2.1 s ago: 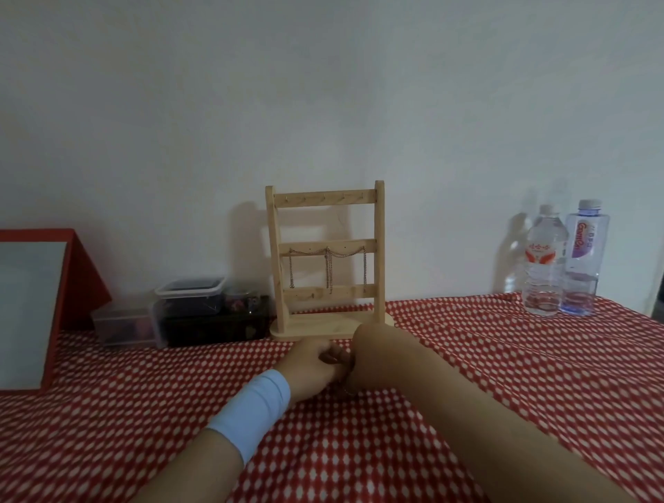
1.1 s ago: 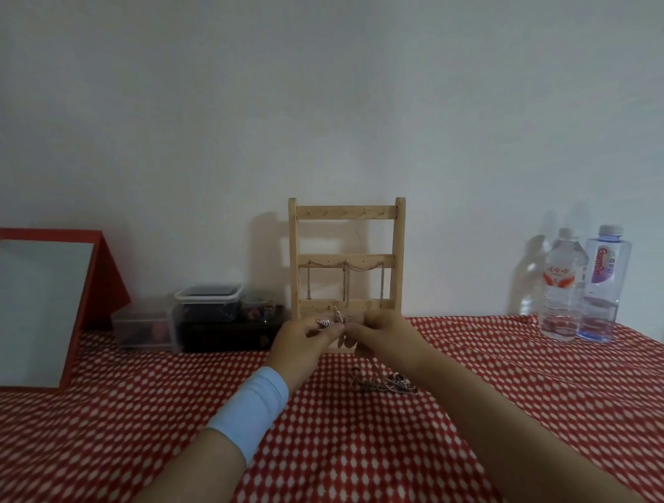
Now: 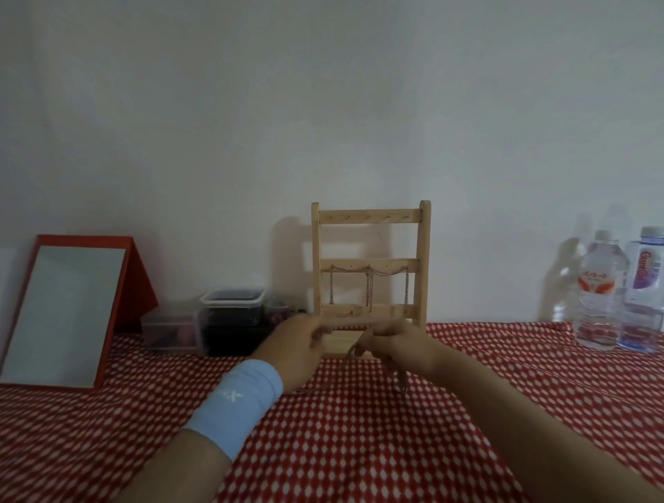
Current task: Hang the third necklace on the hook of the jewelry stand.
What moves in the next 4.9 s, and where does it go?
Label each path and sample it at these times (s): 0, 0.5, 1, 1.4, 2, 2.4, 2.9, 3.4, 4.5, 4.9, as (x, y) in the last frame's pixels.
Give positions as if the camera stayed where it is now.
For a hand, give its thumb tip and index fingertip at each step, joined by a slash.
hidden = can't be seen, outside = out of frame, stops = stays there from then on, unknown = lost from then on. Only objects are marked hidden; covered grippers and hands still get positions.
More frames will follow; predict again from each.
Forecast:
tangled silver chain necklaces with pendants: (351, 353) (348, 346) (339, 346) (318, 340) (302, 338) (321, 351) (318, 344) (311, 338) (314, 356) (314, 350)
left hand: (326, 339)/(332, 328) (335, 337)/(341, 356) (316, 324)/(317, 345) (309, 315)/(313, 331) (263, 328)/(260, 339) (329, 335)/(328, 349) (317, 337)/(319, 345) (305, 338)/(309, 350) (309, 343)/(315, 344) (311, 325)/(313, 337)
right hand: (360, 338)/(354, 356) (366, 338)/(363, 352) (351, 345)/(354, 351) (319, 335)/(317, 342) (332, 339)/(330, 350) (320, 337)/(312, 344) (323, 344)/(323, 339) (328, 318)/(320, 321) (319, 342)/(318, 352) (322, 330)/(326, 341)

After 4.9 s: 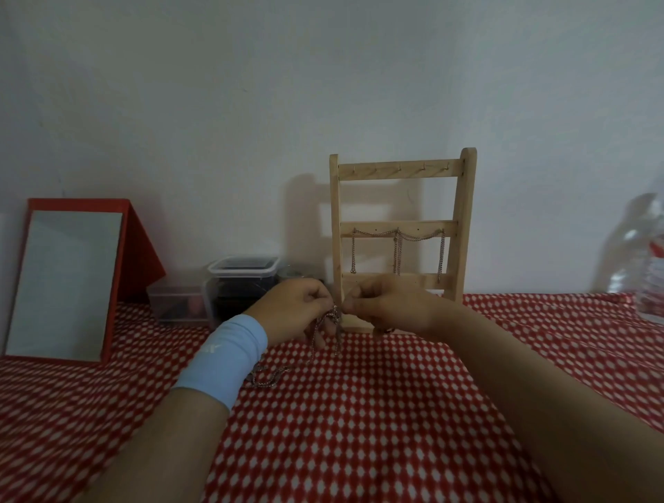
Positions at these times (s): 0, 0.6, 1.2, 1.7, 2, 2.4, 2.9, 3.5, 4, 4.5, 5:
tangled silver chain necklaces with pendants: (335, 326) (335, 331) (335, 331) (336, 335) (347, 327) (351, 315) (360, 330) (351, 339) (359, 329) (347, 336) (361, 321)
left hand: (332, 298)/(334, 311) (338, 288)/(337, 302) (340, 309)/(350, 320) (349, 310)/(355, 319) (351, 308)/(355, 312) (341, 298)/(346, 298) (342, 299)/(346, 316) (339, 296)/(345, 309) (340, 288)/(342, 296) (335, 290)/(341, 293) (328, 284)/(333, 302)
right hand: (344, 303)/(348, 315) (341, 301)/(348, 316) (351, 311)/(352, 312) (349, 295)/(344, 296) (347, 298)/(344, 298) (359, 282)/(343, 296) (365, 304)/(358, 311) (353, 304)/(346, 304) (351, 294)/(343, 316) (342, 297)/(344, 313) (360, 289)/(357, 304)

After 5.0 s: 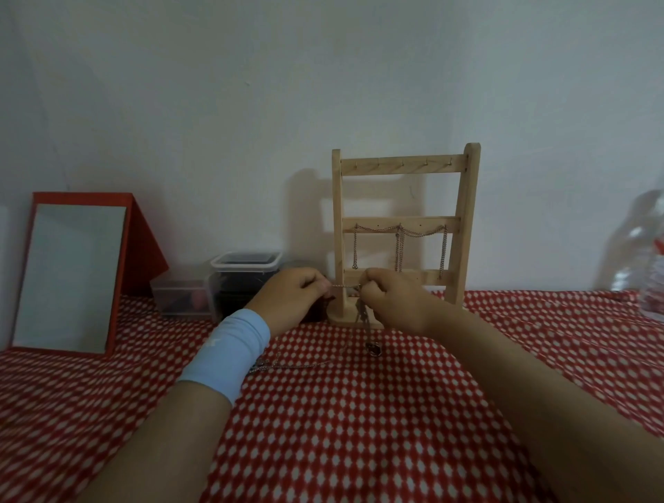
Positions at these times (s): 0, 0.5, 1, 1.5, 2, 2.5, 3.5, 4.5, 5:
tangled silver chain necklaces with pendants: (362, 316) (349, 319) (343, 331) (339, 352) (354, 369) (353, 354) (342, 335) (345, 333) (338, 332)
left hand: (329, 279)/(334, 297) (334, 292)/(341, 311) (314, 319)/(312, 317) (301, 343)/(293, 356) (337, 336)/(357, 328) (356, 330)/(359, 345) (343, 320)/(348, 325) (348, 308)/(352, 315) (333, 306)/(337, 320)
right hand: (361, 284)/(358, 300) (353, 277)/(352, 289) (347, 312)/(341, 322) (360, 348)/(348, 346) (382, 352)/(385, 354) (360, 355)/(352, 345) (351, 298)/(351, 315) (349, 297)/(346, 308) (346, 303)/(341, 311)

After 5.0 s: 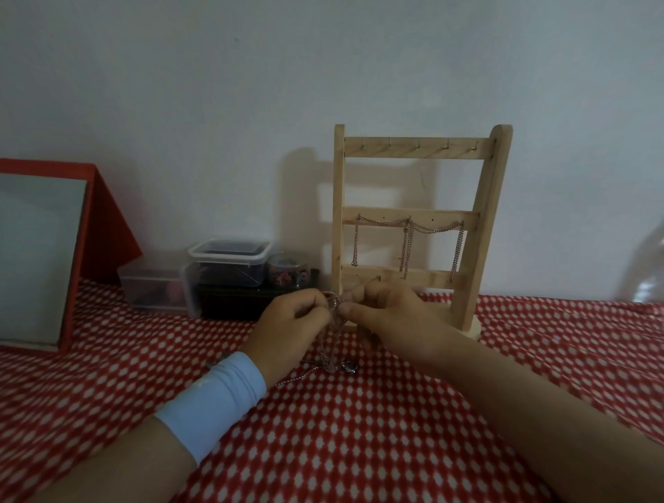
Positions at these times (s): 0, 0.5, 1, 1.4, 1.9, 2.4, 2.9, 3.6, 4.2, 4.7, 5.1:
tangled silver chain necklaces with pendants: (332, 340) (336, 342) (337, 345) (338, 345) (342, 343) (340, 336) (340, 329) (349, 337) (346, 343) (338, 343) (341, 347)
left hand: (328, 309)/(331, 327) (333, 302)/(342, 304) (333, 304)/(345, 307) (336, 310)/(344, 312) (334, 309)/(346, 307) (329, 306)/(342, 317) (324, 280)/(321, 307) (332, 289)/(344, 296) (341, 313)/(345, 318) (340, 298)/(336, 306) (336, 304)/(341, 308)
right hand: (343, 307)/(337, 317) (343, 304)/(341, 303) (344, 305)/(342, 302) (348, 309)/(352, 320) (354, 301)/(364, 333) (363, 328)/(369, 341) (356, 294)/(355, 302) (346, 289)/(343, 299) (349, 298)/(341, 301) (351, 284)/(345, 307) (347, 306)/(346, 306)

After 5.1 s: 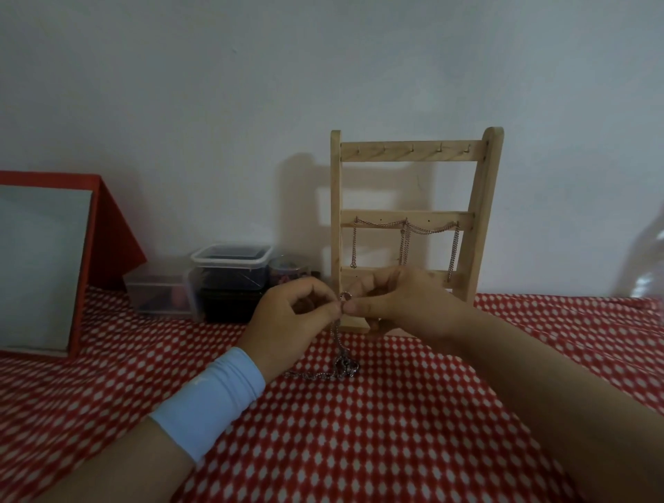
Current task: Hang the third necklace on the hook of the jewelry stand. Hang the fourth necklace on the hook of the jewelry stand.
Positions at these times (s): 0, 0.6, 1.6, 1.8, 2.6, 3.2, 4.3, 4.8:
tangled silver chain necklaces with pendants: (341, 347) (339, 350) (341, 332) (365, 344) (290, 386) (251, 355) (374, 346) (379, 357)
left hand: (336, 306)/(340, 309) (338, 309)/(347, 293) (336, 299)/(357, 307) (349, 352)/(349, 322) (259, 354)/(253, 374) (247, 314)/(242, 342) (344, 317)/(357, 333) (370, 314)/(373, 339)
right hand: (346, 307)/(345, 307) (344, 325)/(339, 288) (369, 261)/(363, 274) (368, 266)/(365, 281) (340, 337)/(321, 337) (262, 361)/(279, 379) (388, 315)/(381, 340) (386, 326)/(383, 335)

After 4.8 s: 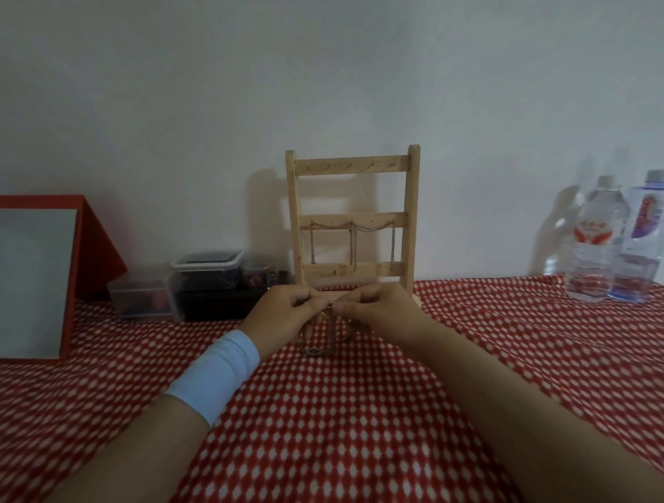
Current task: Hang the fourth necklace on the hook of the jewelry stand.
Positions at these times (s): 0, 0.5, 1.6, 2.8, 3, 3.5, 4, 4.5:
tangled silver chain necklaces with pendants: (331, 330) (343, 341) (331, 342) (332, 281) (323, 290) (323, 298) (330, 298) (332, 303)
left hand: (323, 296)/(326, 316) (334, 308)/(337, 325) (322, 324)/(329, 334) (304, 272)/(312, 279) (303, 275)/(310, 283) (310, 274)/(314, 270) (317, 276)/(318, 276) (311, 275)/(319, 280)
right hand: (336, 305)/(334, 313) (341, 313)/(342, 332) (340, 329)/(332, 327) (332, 256)/(330, 271) (325, 270)/(324, 273) (319, 267)/(320, 260) (314, 271)/(324, 260) (328, 269)/(310, 274)

